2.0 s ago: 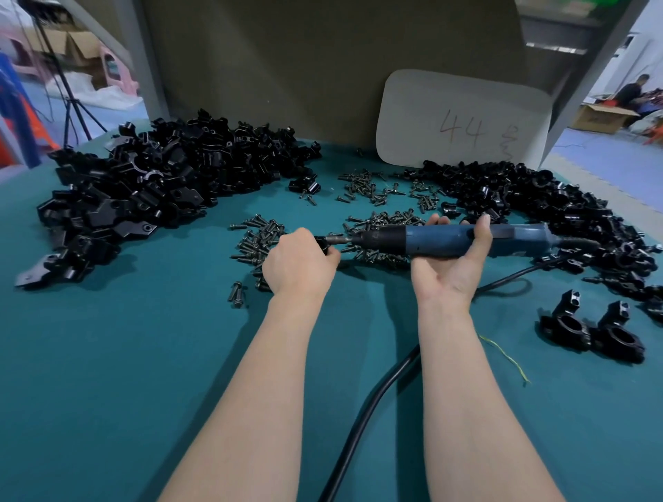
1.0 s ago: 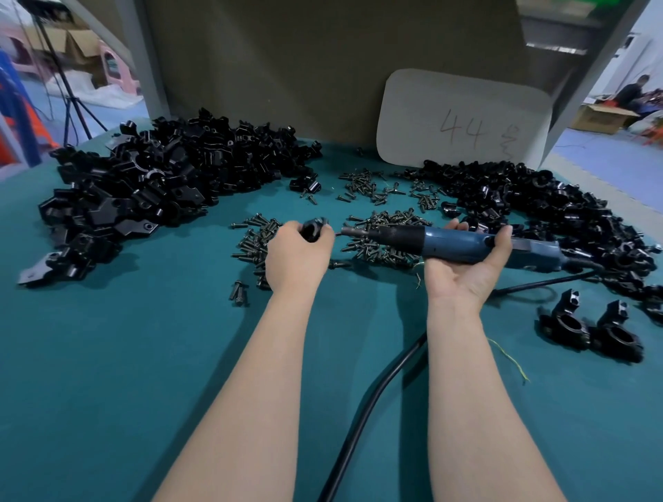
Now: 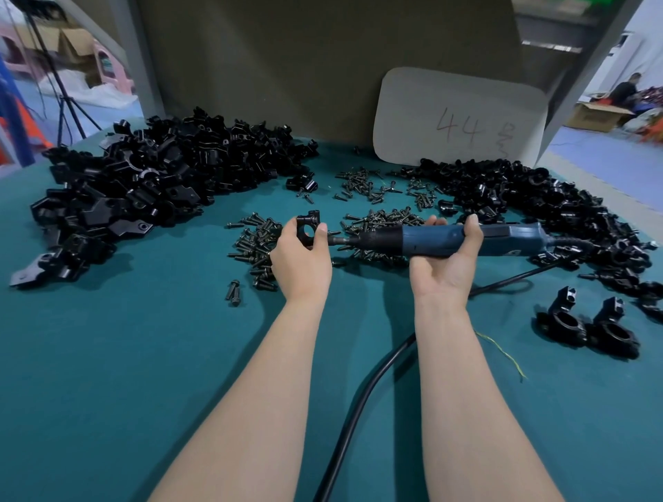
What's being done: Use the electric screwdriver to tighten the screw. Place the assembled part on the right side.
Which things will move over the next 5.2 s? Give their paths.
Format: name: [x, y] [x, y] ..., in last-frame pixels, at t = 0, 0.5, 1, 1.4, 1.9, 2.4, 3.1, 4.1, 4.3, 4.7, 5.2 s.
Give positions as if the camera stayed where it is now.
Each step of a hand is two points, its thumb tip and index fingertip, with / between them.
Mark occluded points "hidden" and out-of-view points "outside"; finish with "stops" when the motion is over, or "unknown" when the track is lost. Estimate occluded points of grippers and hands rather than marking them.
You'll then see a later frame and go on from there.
blue electric screwdriver: [440, 240] [438, 242] [436, 244] [438, 237] [445, 232] [449, 252] [434, 249] [427, 257] stops
black ring clamp assembly: [308, 228] [307, 227] [310, 227] [307, 230] [312, 236] [321, 222] [377, 220] [630, 317] [660, 330] stops
left hand: [317, 218]/[305, 220] [318, 218]/[298, 218] [321, 219]/[300, 216] [316, 222]/[299, 223] [319, 229]/[306, 243] [325, 214]/[321, 218] [378, 213]/[368, 212] [576, 328]/[587, 338] [522, 271]/[540, 271] [246, 181]/[254, 165] [123, 191]/[122, 175]
right hand: [463, 213]/[447, 218] [457, 215]/[443, 221] [456, 216]/[442, 222] [458, 209]/[442, 214] [478, 204]/[457, 205] [484, 209]/[475, 238] [426, 221]/[440, 217] [621, 321]/[615, 307] [575, 272]/[565, 261] [303, 190]/[294, 187] [148, 185]/[157, 156]

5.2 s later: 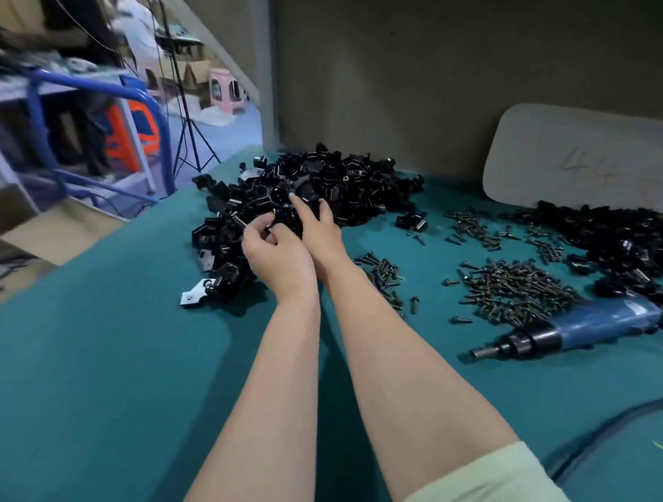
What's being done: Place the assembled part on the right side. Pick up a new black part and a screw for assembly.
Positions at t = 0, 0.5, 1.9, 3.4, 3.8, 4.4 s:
black clamp bracket with tab: [287, 217] [323, 244] outside [447, 269] [439, 268] [449, 260]
black curved clamp half: hidden hidden outside [467, 273] [461, 275] [473, 264]
left hand: [272, 229]/[274, 214] [285, 236]/[287, 218] outside [455, 261]/[458, 259] [452, 262]/[449, 260] [460, 271]/[458, 249]
right hand: [287, 221]/[294, 193] [323, 242]/[317, 229] outside [473, 273]/[467, 242] [471, 280]/[455, 253] [484, 260]/[487, 257]

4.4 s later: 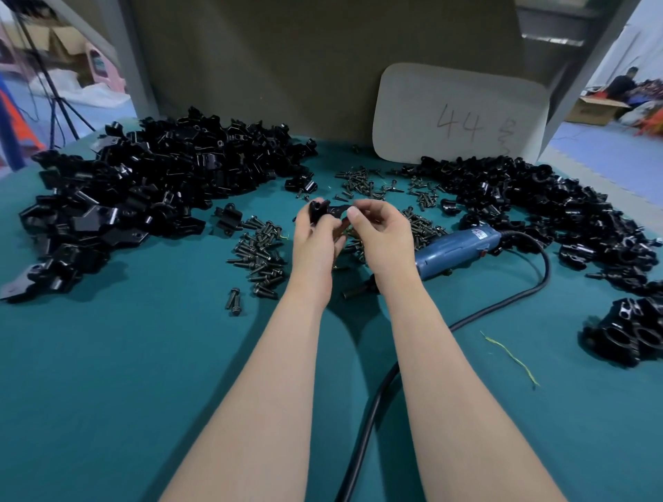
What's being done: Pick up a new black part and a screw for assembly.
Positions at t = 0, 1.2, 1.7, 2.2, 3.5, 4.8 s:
black clamp bracket with tab: [321, 212] [324, 226] [321, 222] [322, 222] [309, 224] [329, 233]
black curved clamp half: [341, 212] [345, 208] [341, 213] [340, 214] [317, 214] [338, 227]
dark metal screw: hidden hidden hidden hidden [339, 236] [337, 218]
left hand: [332, 221]/[329, 200] [355, 225]/[330, 207] [342, 229]/[329, 207] [339, 228]/[328, 206] [327, 218]/[322, 220] [345, 222]/[337, 232]
right hand: [350, 207]/[352, 203] [347, 211]/[359, 211] [330, 219]/[349, 212] [329, 222]/[347, 217] [343, 236]/[345, 232] [346, 216]/[341, 207]

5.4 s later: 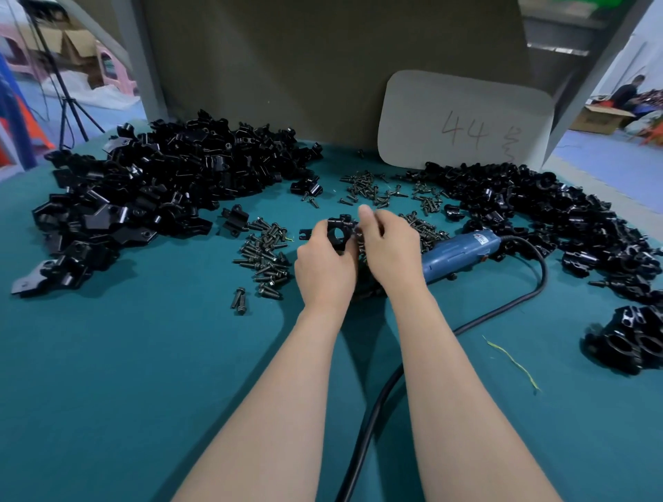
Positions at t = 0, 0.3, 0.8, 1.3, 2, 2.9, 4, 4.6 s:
black clamp bracket with tab: [334, 233] [326, 224] [331, 225] [336, 229] [336, 228] [316, 227] [320, 225] [328, 223]
black curved clamp half: [348, 227] [339, 228] [344, 232] [347, 236] [348, 234] [324, 217] [330, 214] [341, 224]
left hand: [350, 230]/[336, 225] [340, 222]/[333, 223] [341, 220]/[344, 225] [342, 222]/[345, 230] [341, 220]/[346, 228] [331, 215]/[331, 220] [338, 215]/[333, 217] [338, 215]/[339, 218]
right hand: [364, 204]/[362, 231] [362, 254]/[360, 242] [374, 259]/[381, 250] [373, 251]/[370, 243] [373, 252]/[368, 242] [347, 228]/[343, 223] [349, 223]/[349, 231] [423, 215]/[451, 217]

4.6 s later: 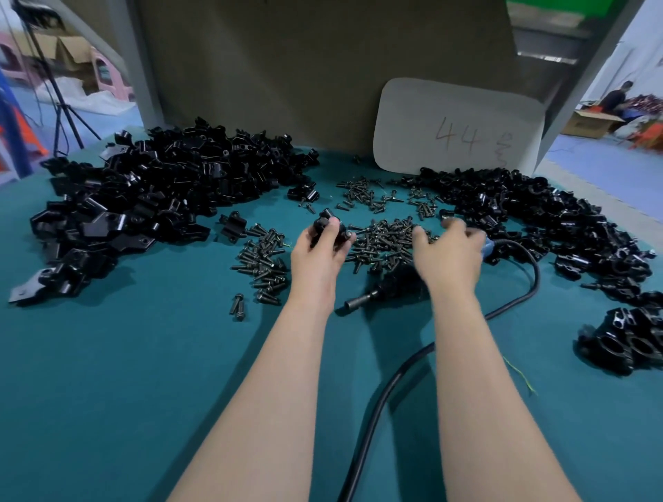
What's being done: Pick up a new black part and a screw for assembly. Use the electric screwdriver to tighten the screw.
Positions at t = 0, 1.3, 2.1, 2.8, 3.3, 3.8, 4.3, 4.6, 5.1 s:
blue electric screwdriver: [423, 273] [456, 252] [443, 254] [443, 248] [445, 249] [442, 245] [446, 245] stops
black clamp bracket with tab: [325, 229] [326, 238] [321, 238] [317, 236] [321, 236] [317, 238] [324, 250] stops
black curved clamp half: [338, 230] [338, 237] [332, 236] [327, 234] [329, 234] [325, 237] hidden hidden hidden
left hand: [335, 221]/[336, 224] [339, 241]/[323, 231] [330, 243]/[317, 237] [327, 242]/[311, 241] [329, 243]/[313, 238] [327, 242]/[313, 245] [334, 253]/[316, 263] stops
right hand: [419, 221]/[446, 222] [500, 232]/[467, 234] [489, 230]/[455, 232] [481, 225]/[443, 225] [476, 224]/[445, 227] [474, 224]/[444, 223] [491, 223]/[453, 222] [499, 229]/[461, 226] [498, 232]/[467, 228]

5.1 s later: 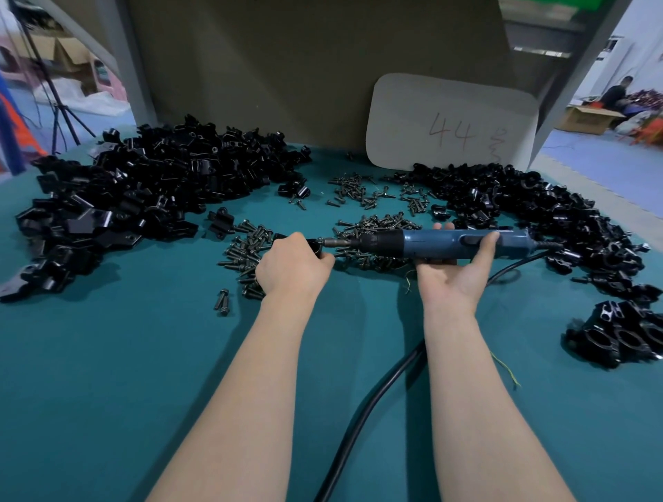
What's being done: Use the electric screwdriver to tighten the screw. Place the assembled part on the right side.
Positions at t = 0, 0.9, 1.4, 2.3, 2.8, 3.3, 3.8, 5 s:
blue electric screwdriver: [433, 243] [434, 242] [434, 246] [433, 249] [450, 256] [418, 255] stops
black clamp bracket with tab: [313, 246] [313, 246] [313, 245] [312, 244] [302, 237] [308, 235] stops
left hand: [320, 249]/[305, 255] [320, 249]/[306, 259] [321, 249]/[302, 250] [319, 247]/[302, 248] [316, 235]/[304, 242] [323, 227]/[315, 225] [313, 239]/[307, 231] [327, 227]/[311, 225]
right hand: [485, 225]/[455, 222] [480, 224]/[463, 226] [466, 224]/[455, 227] [465, 227]/[458, 232] [507, 230]/[482, 242] [410, 242]/[458, 230] [322, 221]/[328, 221] [367, 219]/[356, 215]

